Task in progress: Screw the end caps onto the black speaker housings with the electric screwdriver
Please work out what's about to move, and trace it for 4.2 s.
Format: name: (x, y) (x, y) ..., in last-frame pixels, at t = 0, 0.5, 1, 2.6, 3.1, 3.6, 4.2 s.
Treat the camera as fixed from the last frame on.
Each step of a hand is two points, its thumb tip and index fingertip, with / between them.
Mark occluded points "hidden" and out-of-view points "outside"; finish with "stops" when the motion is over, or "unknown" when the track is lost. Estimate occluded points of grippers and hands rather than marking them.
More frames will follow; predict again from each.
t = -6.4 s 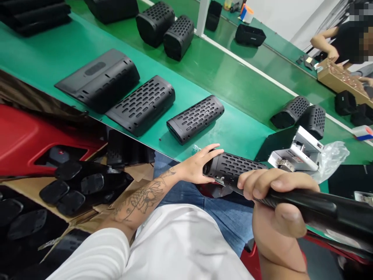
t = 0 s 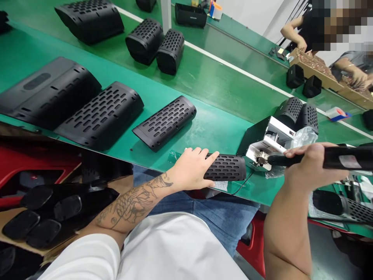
black electric screwdriver: (323, 159) (311, 188) (228, 195) (262, 200) hidden hidden (322, 162)
black perforated speaker housing: (216, 167) (214, 167) (207, 168) (237, 77) (244, 87) stops
black perforated speaker housing: (170, 51) (170, 51) (170, 51) (170, 51) (170, 51) (210, 49) (217, 164)
left hand: (213, 182)/(215, 154) (195, 184)/(196, 150) (199, 185)/(198, 151) (236, 91)/(220, 75) (215, 77)/(205, 64) (207, 51)/(198, 63) (185, 175)/(200, 148)
right hand: (309, 148)/(313, 152) (336, 193)/(327, 184) (201, 200)/(207, 189) (303, 222)/(267, 195) unknown

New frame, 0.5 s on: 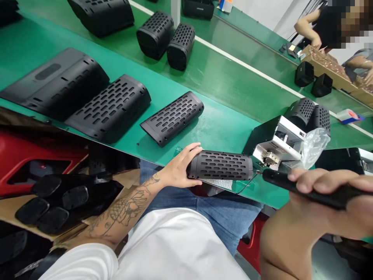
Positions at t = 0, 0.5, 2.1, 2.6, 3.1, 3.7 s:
black electric screwdriver: (323, 191) (244, 194) (270, 201) hidden hidden (335, 165)
black perforated speaker housing: (220, 166) (213, 166) (248, 74) (254, 84) stops
black perforated speaker housing: (181, 47) (181, 47) (181, 47) (181, 47) (220, 47) (223, 162)
left hand: (199, 182)/(202, 148) (203, 182)/(204, 149) (245, 89)/(229, 71) (223, 74)/(213, 59) (218, 46)/(206, 59) (191, 172)/(207, 145)
right hand: (353, 198)/(340, 187) (214, 197)/(220, 187) (313, 225)/(274, 196) unknown

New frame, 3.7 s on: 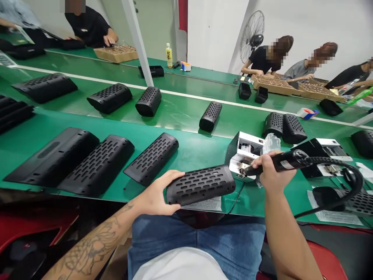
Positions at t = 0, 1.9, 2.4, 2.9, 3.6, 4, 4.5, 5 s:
black electric screwdriver: (280, 163) hidden hidden (262, 215) (251, 210) (272, 186) (276, 173) (227, 210)
black perforated speaker housing: (201, 185) (199, 192) (199, 192) (199, 192) (200, 193) (200, 193) (202, 193) (204, 192)
left hand: (176, 203)/(185, 173) (218, 228)/(213, 233) (217, 228)/(213, 240) (178, 201)/(181, 185) (180, 201)/(181, 185) (181, 202)/(181, 185) (188, 216)/(181, 178) (188, 211)/(182, 178)

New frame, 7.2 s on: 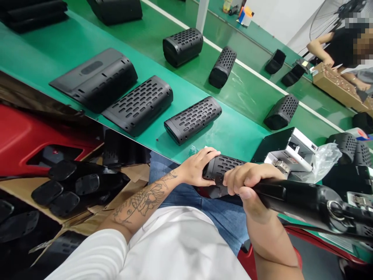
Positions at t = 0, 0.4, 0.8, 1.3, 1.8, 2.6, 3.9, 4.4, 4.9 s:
black electric screwdriver: (283, 196) (272, 198) (367, 208) outside (345, 180) (349, 221) (360, 196) (357, 189) (345, 195)
black perforated speaker housing: (230, 170) (230, 171) (227, 179) (227, 181) (220, 168) (222, 169) (223, 169) (228, 171) (229, 170)
left hand: (214, 183)/(221, 154) (215, 183)/(221, 154) (209, 205)/(207, 179) (238, 202)/(259, 196) (231, 172)/(244, 167) (233, 175)/(246, 169) (235, 176)/(245, 168) (221, 178)/(229, 158) (206, 173)/(211, 152)
right hand: (237, 190)/(245, 189) (223, 196)/(235, 193) (336, 188)/(338, 191) (358, 167)/(361, 176) (332, 165)/(330, 171) (312, 209)/(319, 208) (356, 191)/(347, 189) (343, 176)/(340, 183) unknown

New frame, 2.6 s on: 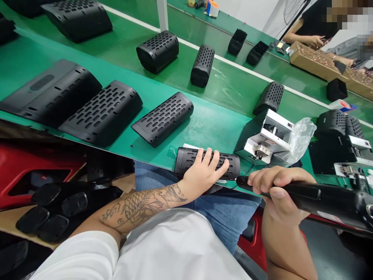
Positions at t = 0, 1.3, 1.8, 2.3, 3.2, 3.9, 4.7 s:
black electric screwdriver: (303, 194) (320, 167) (321, 160) (304, 168) (262, 188) (314, 160) (322, 163)
left hand: (215, 168)/(226, 160) (217, 169)/(226, 159) (200, 174)/(205, 152) (181, 172)/(186, 149) (182, 176)/(186, 148) (186, 186)/(186, 149) (181, 178)/(186, 148)
right hand: (271, 188)/(278, 187) (314, 162)/(311, 161) (304, 148)/(307, 157) unknown

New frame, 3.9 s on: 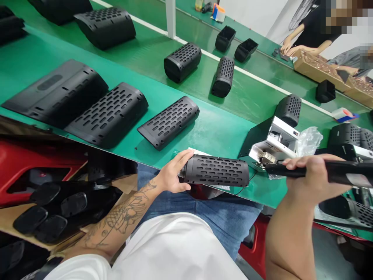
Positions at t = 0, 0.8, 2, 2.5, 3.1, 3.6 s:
black electric screwdriver: (323, 171) (330, 174) (329, 179) (334, 172) (324, 166) hidden
left hand: (190, 192)/(191, 153) (186, 184)/(191, 153) (193, 140)/(188, 142) (191, 139)/(189, 142) (190, 168)/(195, 148) (197, 187)/(201, 157)
right hand: (312, 161)/(313, 168) (329, 168)/(333, 166) (326, 173)/(336, 173) (326, 163)/(330, 164) (308, 150)/(309, 162) unknown

